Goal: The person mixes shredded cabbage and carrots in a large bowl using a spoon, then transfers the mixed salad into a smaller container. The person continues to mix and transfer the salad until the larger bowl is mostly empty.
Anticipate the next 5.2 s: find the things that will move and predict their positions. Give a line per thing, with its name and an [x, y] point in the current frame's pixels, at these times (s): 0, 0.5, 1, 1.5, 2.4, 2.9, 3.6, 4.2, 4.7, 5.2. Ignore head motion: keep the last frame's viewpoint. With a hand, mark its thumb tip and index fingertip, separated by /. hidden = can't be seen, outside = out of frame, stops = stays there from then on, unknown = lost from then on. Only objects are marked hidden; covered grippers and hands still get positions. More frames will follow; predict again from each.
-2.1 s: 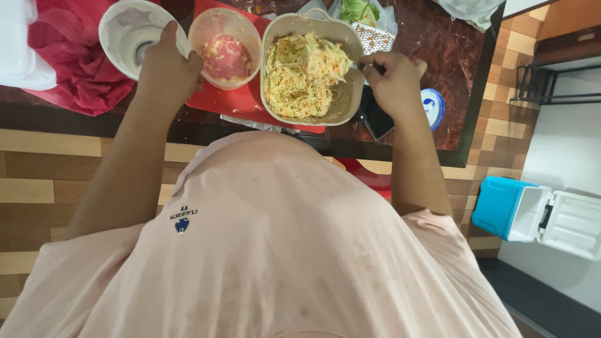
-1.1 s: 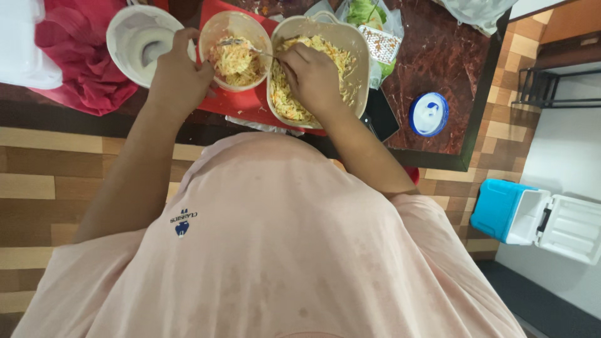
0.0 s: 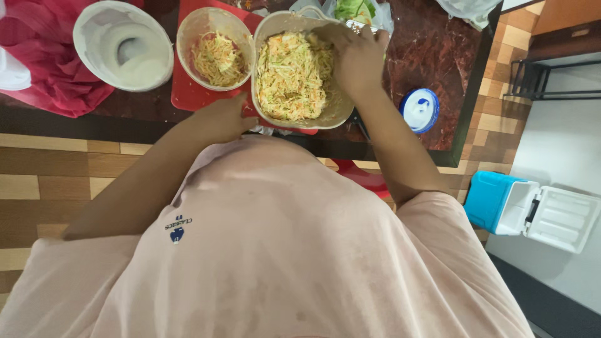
metal spoon: [318, 50] [309, 71] [321, 71] [347, 53] [239, 43] [230, 50] [230, 44] [281, 59] [315, 69] [311, 80]
left hand: [258, 122]/[251, 98] [266, 124]/[259, 92] [256, 119]/[238, 92] [161, 45]/[160, 25] [183, 44]/[180, 21] [180, 42]/[178, 20] [177, 43]/[173, 22] [262, 104]/[260, 91] [255, 101]/[259, 85] [250, 97]/[258, 75]
right hand: [340, 48]/[336, 37] [317, 74]/[312, 68] [330, 77]/[329, 69] [364, 62]/[366, 52] [260, 40]/[259, 35] [250, 53]/[245, 47] [267, 61]/[267, 55] [349, 65]/[349, 59] [322, 80]/[322, 72] [322, 82]/[319, 77]

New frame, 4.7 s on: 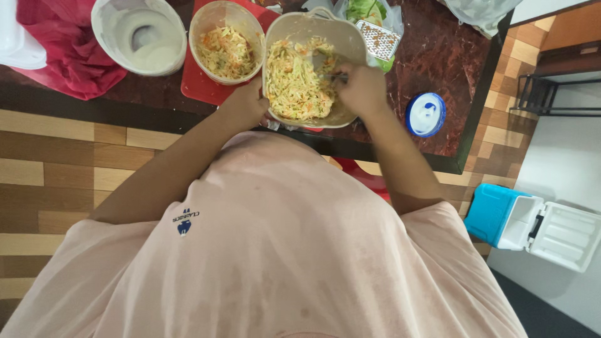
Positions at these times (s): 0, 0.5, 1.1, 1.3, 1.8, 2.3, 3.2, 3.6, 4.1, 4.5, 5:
metal spoon: [329, 71] [324, 82] [343, 84] [360, 78] [327, 18] [270, 53] [257, 42] [336, 46] [319, 61] [319, 74] [320, 74]
left hand: [268, 99]/[273, 84] [264, 95]/[274, 74] [263, 97]/[272, 92] [256, 112]/[254, 113] [182, 40]/[183, 24] [206, 47]/[198, 23] [204, 44]/[197, 16] [227, 76]/[221, 72] [273, 116]/[281, 110] [271, 110]/[274, 98] [281, 101]/[274, 86]
right hand: [336, 82]/[335, 74] [335, 84]/[332, 79] [355, 89]/[355, 83] [373, 84]/[373, 76] [348, 27]/[345, 15] [284, 52]/[285, 48] [282, 67]/[284, 62] [349, 56]/[351, 50] [336, 68]/[332, 61] [326, 79]/[322, 73] [325, 81]/[323, 73]

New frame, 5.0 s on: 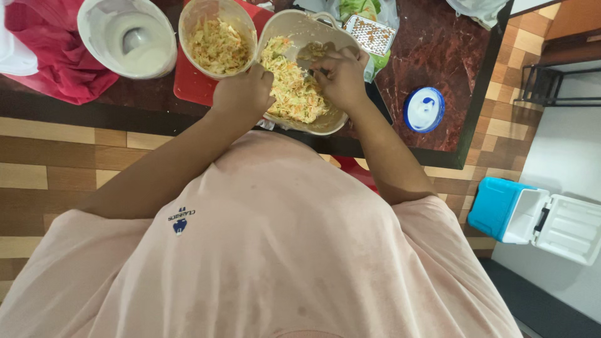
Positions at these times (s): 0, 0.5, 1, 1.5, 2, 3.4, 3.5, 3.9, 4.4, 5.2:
metal spoon: [311, 71] [340, 67] [361, 56] [267, 17] [247, 26] [321, 35] [309, 37] [312, 64] [300, 76] [322, 46]
large beige square mixing bowl: [306, 72] [313, 69] [313, 69] [313, 69] [313, 69] [313, 69] [313, 69] [295, 67] stops
left hand: [272, 99]/[264, 84] [296, 83]/[292, 68] [311, 69]/[307, 49] [231, 46]/[224, 20] [217, 50]/[211, 34] [245, 108]/[237, 104] [259, 110]/[252, 109] [250, 91]/[260, 91] stops
right hand: [316, 78]/[314, 70] [348, 70]/[347, 66] [366, 57]/[368, 55] [287, 23]/[280, 14] [281, 30]/[276, 25] [344, 44]/[337, 32] [334, 50]/[328, 39] [331, 68]/[324, 60] [325, 74]/[316, 71] [343, 52]/[344, 48]

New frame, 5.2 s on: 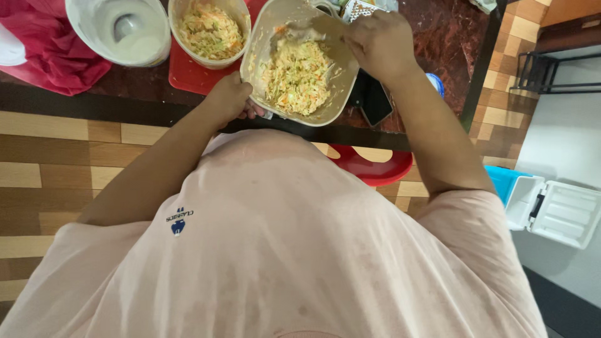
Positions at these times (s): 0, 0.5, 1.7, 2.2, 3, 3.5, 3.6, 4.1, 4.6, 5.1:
metal spoon: [324, 37] [313, 79] [340, 55] [247, 17] [249, 25] [349, 54] [349, 63] [323, 98] [321, 93] [325, 89]
large beige square mixing bowl: [300, 61] [300, 62] [310, 58] stops
left hand: [249, 86]/[260, 86] [248, 82]/[257, 81] [157, 31]/[170, 12] [185, 13]/outside [196, 13]/outside [264, 108]/[264, 84] [268, 101]/[265, 85] [271, 105]/[265, 85] [274, 105]/[269, 82] [291, 96]/[289, 79]
right hand: [346, 43]/[347, 39] [319, 81]/[312, 74] [358, 57]/[352, 49] [287, 27]/[267, 9] [280, 56]/[279, 45] [366, 56]/[368, 56] [366, 67]/[370, 67] [334, 97]/[330, 94] [329, 96]/[328, 89] [334, 93]/[333, 88]

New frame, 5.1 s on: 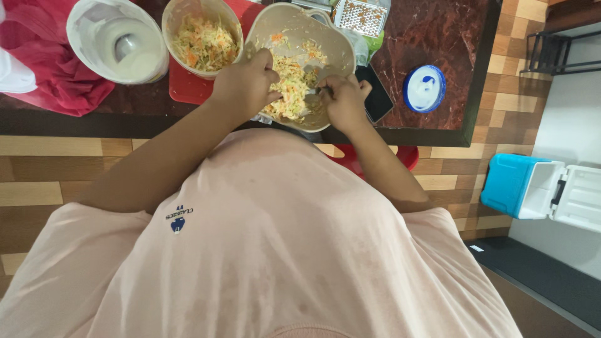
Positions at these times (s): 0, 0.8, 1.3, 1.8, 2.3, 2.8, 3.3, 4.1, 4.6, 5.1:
metal spoon: [313, 91] [331, 66] [236, 11] [204, 30] [222, 19] [252, 17] [286, 66] [298, 78] [308, 40] [210, 15]
large beige square mixing bowl: [297, 68] [297, 68] [297, 68] [297, 68] [297, 68] [297, 68] [288, 66] stops
left hand: [278, 100]/[274, 84] [294, 71]/[290, 52] [200, 38]/[184, 15] [183, 42]/[175, 22] [185, 45]/[176, 24] [184, 47]/[171, 27] [239, 106]/[237, 83] [248, 112]/[236, 78] [194, 42]/[179, 20] [169, 36]/[160, 13]
right hand: [323, 93]/[321, 89] [346, 68]/[348, 64] [263, 20]/[258, 10] [233, 30]/[230, 24] [252, 43]/[253, 35] [286, 38]/[288, 30] [298, 72]/[297, 67] [305, 82]/[305, 74] [318, 43]/[319, 33] [248, 31]/[245, 23]

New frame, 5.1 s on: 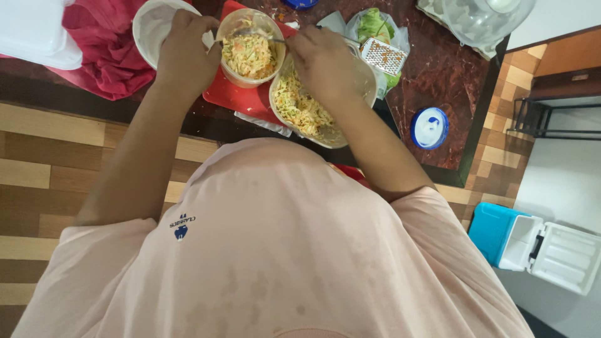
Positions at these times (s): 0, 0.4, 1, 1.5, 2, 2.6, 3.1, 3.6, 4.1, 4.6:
metal spoon: [263, 37] [254, 41] [251, 35] [268, 55] [309, 79] [327, 68] [295, 84] [296, 86] [294, 101] [340, 86]
large beige square mixing bowl: [322, 89] [322, 89] [322, 89] [322, 89] [317, 87] [309, 77] [309, 76] [314, 80] [313, 78] [321, 86]
left hand: [218, 49]/[215, 27] [217, 48]/[217, 31] [218, 46]/[217, 30] [219, 48]/[216, 33] [264, 116]/[257, 109] [261, 100]/[265, 78] [258, 100]/[259, 71] [261, 100]/[263, 70] [265, 98]/[270, 82] [265, 103]/[269, 68]
right hand: [294, 56]/[293, 48] [276, 49]/[279, 41] [278, 45]/[280, 38] [292, 75]/[292, 71] [325, 91]/[327, 87] [356, 90]/[348, 73] [323, 99]/[321, 89] [323, 104]/[325, 99] [326, 105]/[327, 101] [342, 105]/[347, 92]

